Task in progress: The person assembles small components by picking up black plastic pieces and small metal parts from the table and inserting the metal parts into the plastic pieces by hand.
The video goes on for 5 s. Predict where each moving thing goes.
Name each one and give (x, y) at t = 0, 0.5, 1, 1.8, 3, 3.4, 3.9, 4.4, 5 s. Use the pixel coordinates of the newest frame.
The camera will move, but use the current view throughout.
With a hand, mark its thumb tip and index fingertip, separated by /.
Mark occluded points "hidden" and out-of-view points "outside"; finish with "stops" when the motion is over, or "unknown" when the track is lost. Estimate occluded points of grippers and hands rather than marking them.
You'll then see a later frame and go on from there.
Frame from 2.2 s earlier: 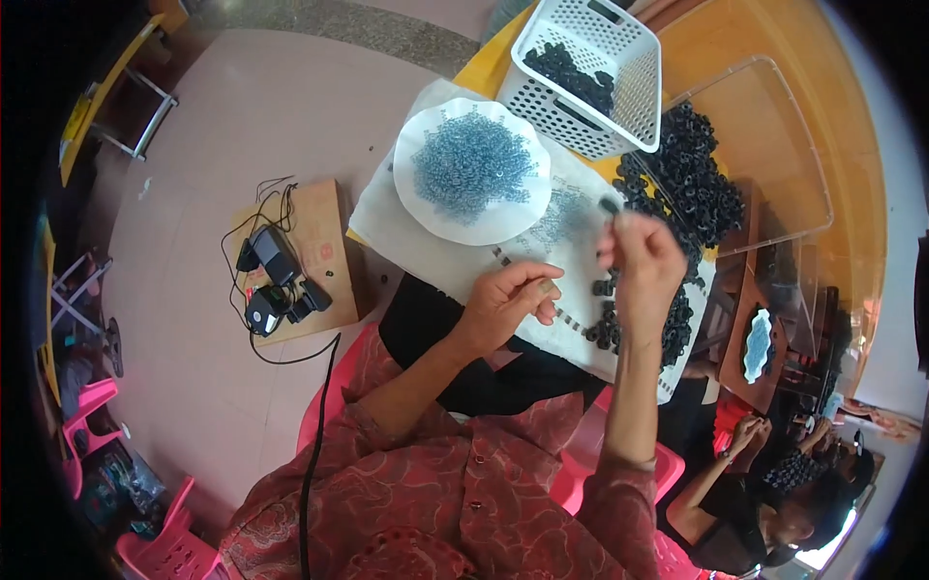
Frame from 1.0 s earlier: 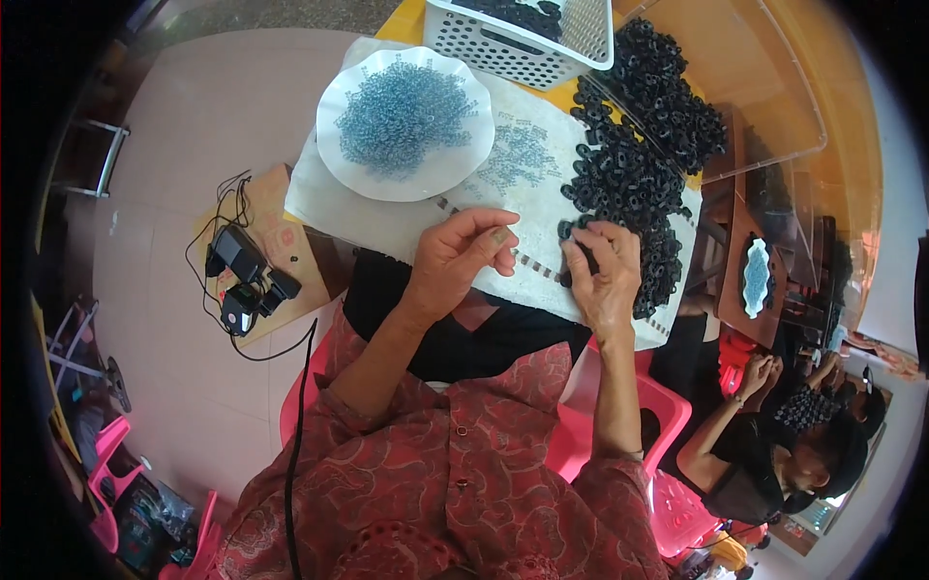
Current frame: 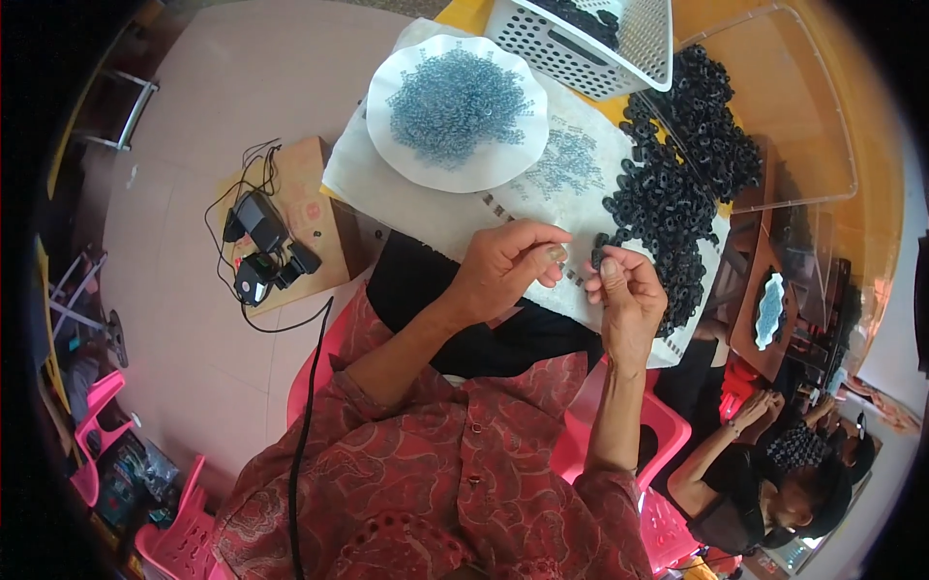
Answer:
black plastic piece: (598, 257) (567, 257) (554, 235) (552, 231) (558, 242) stops
left hand: (552, 253)/(565, 243) (555, 259)/(566, 246) (541, 238)/(556, 220) (541, 237)/(557, 219) (547, 245)/(563, 231) (547, 243)/(566, 230) (546, 246)/(566, 235) (545, 246)/(564, 234) (535, 229)/(559, 232)
right hand: (609, 260)/(605, 251) (581, 256)/(580, 249) (558, 206)/(563, 199) (573, 250)/(577, 250) (577, 256)/(583, 259) (577, 251)/(577, 257) (572, 258)/(578, 259) (573, 253)/(570, 252) (571, 255)/(571, 248)

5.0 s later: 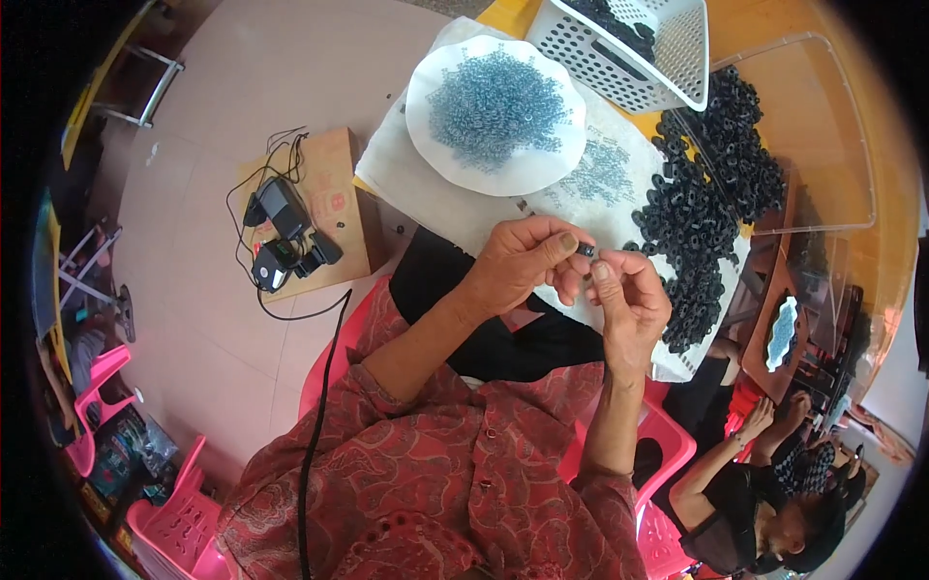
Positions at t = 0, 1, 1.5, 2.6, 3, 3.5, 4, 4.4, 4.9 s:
black plastic piece: hidden hidden hidden hidden (636, 268) (611, 265) (607, 269) (600, 267) (597, 269)
left hand: (567, 238)/(589, 242) (571, 263)/(585, 253) (569, 261)/(584, 251) (568, 261)/(583, 250) (572, 261)/(586, 250) (575, 257)/(589, 246) (576, 259)/(593, 246) stops
right hand: (599, 266)/(600, 259) (630, 288)/(633, 281) (630, 260)/(644, 251) (668, 264)/(673, 259) (641, 271)/(645, 266) (615, 274)/(619, 259) (611, 275)/(614, 263) (609, 275)/(610, 265) (606, 275)/(607, 270)

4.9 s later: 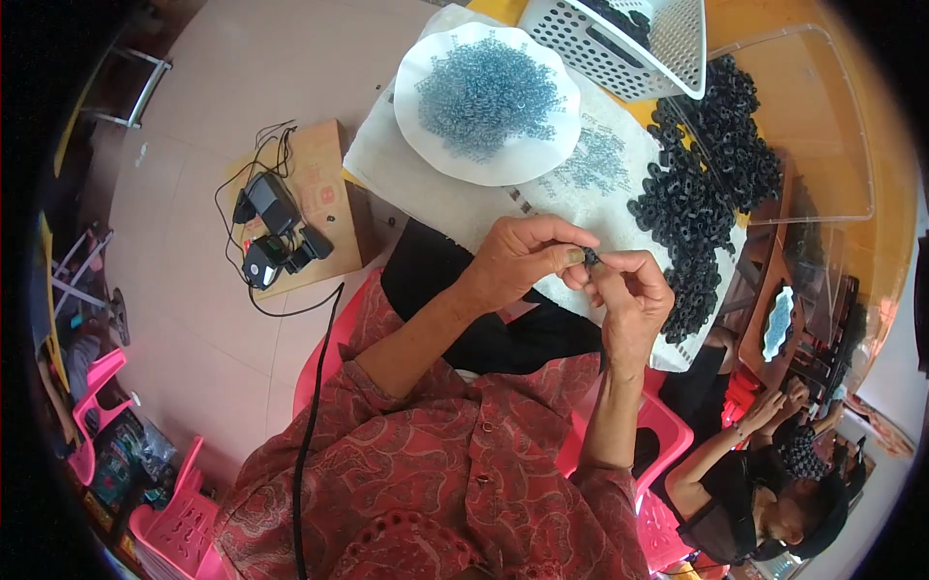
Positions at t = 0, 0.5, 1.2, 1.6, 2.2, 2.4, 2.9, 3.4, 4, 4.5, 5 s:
black plastic piece: (588, 255) (587, 256) (585, 255) (587, 261) (588, 257) (587, 255) (589, 251) (670, 130) hidden hidden hidden
black plastic piece: (592, 260) (590, 257) (588, 256) (590, 265) (589, 260) (590, 258) (592, 255) (671, 135) hidden hidden hidden
left hand: (573, 255)/(592, 244) (575, 255)/(592, 245) (574, 253)/(589, 246) (571, 255)/(588, 250) (573, 253)/(589, 248) (571, 253)/(590, 243) (572, 250)/(591, 238) (572, 248)/(588, 225) stops
right hand: (602, 266)/(603, 260) (598, 263)/(602, 261) (597, 261)/(596, 260) (599, 270)/(595, 259) (596, 260)/(596, 259) (605, 259)/(596, 258) (607, 256)/(593, 252) (696, 142)/(676, 143) (700, 226)/(698, 213) (649, 283)/(639, 264) (667, 275)/(671, 243)

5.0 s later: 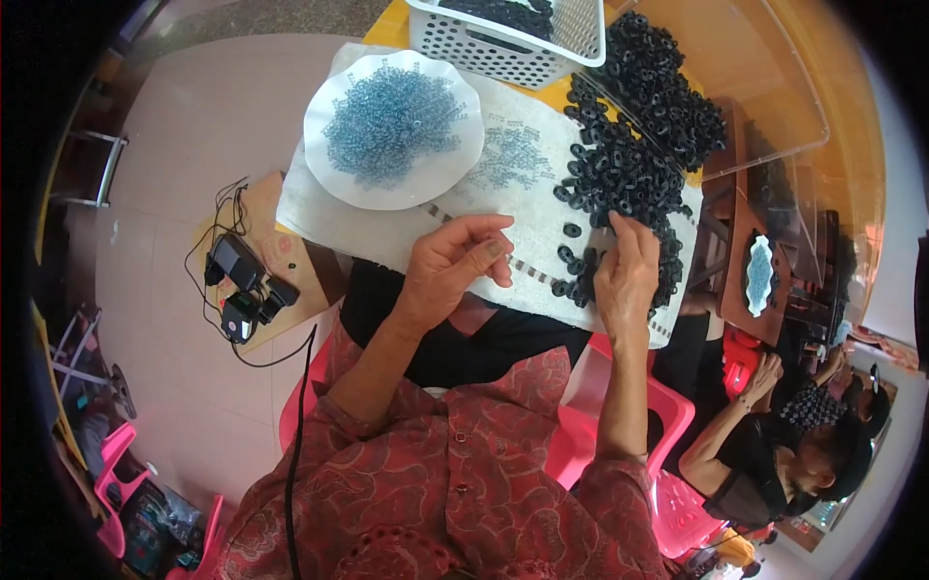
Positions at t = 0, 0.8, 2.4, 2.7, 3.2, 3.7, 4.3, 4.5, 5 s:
black plastic piece: hidden hidden (625, 240) (616, 248) (599, 251) (594, 251) (587, 251) stops
left hand: (495, 248)/(509, 225) (490, 245)/(501, 221) (455, 212)/(463, 193) (486, 225)/(493, 210) (553, 211)/(559, 202) (550, 199)/(561, 192) (558, 203)/(553, 195) stops
right hand: (618, 253)/(613, 220) (617, 278)/(614, 260) (626, 249)/(626, 237) (620, 254)/(622, 245) (604, 257)/(604, 247) (597, 259)/(597, 250) (591, 260)/(592, 251) stops

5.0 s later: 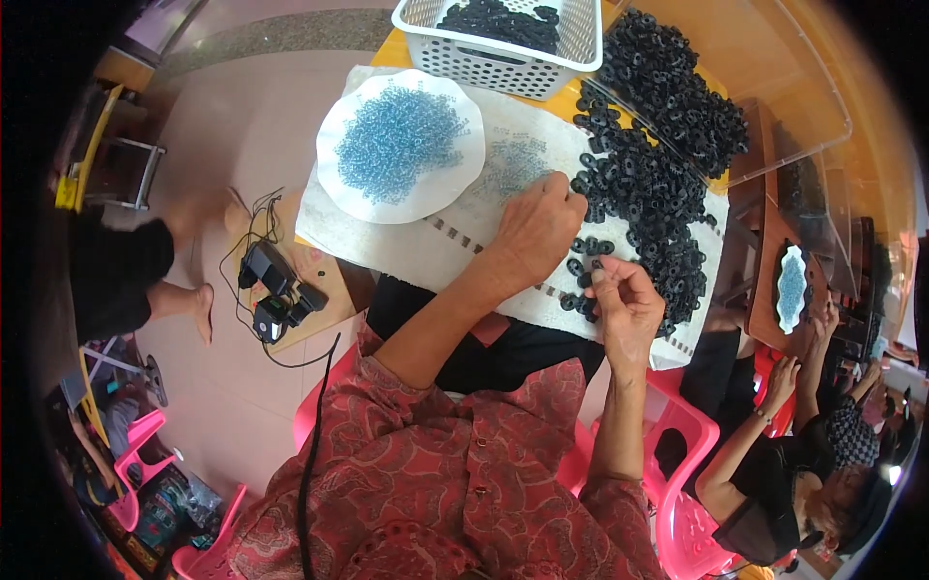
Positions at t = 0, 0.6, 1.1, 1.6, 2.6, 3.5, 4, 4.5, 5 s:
black plastic piece: (597, 264) (597, 265) (586, 262) (566, 267) hidden hidden hidden hidden hidden
black plastic piece: hidden (583, 240) (556, 245) (536, 249) (485, 238) (496, 235) (505, 235) (515, 242) (521, 244)
left hand: (572, 221)/(568, 212) (576, 250)/(583, 231) (547, 254)/(562, 232) (517, 248)/(536, 233) (466, 234)/(487, 220) (476, 233)/(496, 220) (489, 236)/(507, 217) (503, 245)/(516, 221) (509, 250)/(524, 229)
right hand: (600, 275)/(601, 264) (600, 274)/(603, 261) (590, 273)/(595, 255) (570, 274)/(574, 260) (532, 215)/(526, 202) (528, 219)/(534, 216) (536, 255)/(544, 259) (534, 258)/(542, 263) (536, 262)/(544, 266)

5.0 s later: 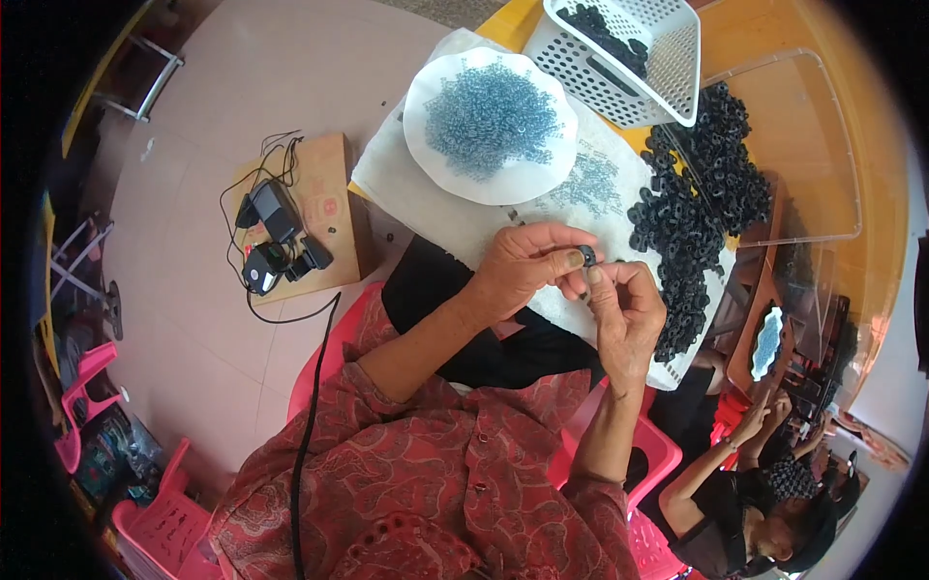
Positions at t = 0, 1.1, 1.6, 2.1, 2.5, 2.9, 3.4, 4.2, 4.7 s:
left hand: (575, 257)/(592, 242) (567, 243)/(588, 232) (572, 253)/(593, 244) (577, 262)/(594, 252) (578, 266)/(594, 255) (581, 268)/(594, 259) stops
right hand: (595, 274)/(600, 280) (608, 284)/(608, 269) (610, 289)/(613, 274) (608, 286)/(609, 279) (607, 282)/(607, 275) (606, 280)/(602, 273) (603, 282)/(602, 277) (605, 285)/(598, 276) (593, 281)/(599, 278)

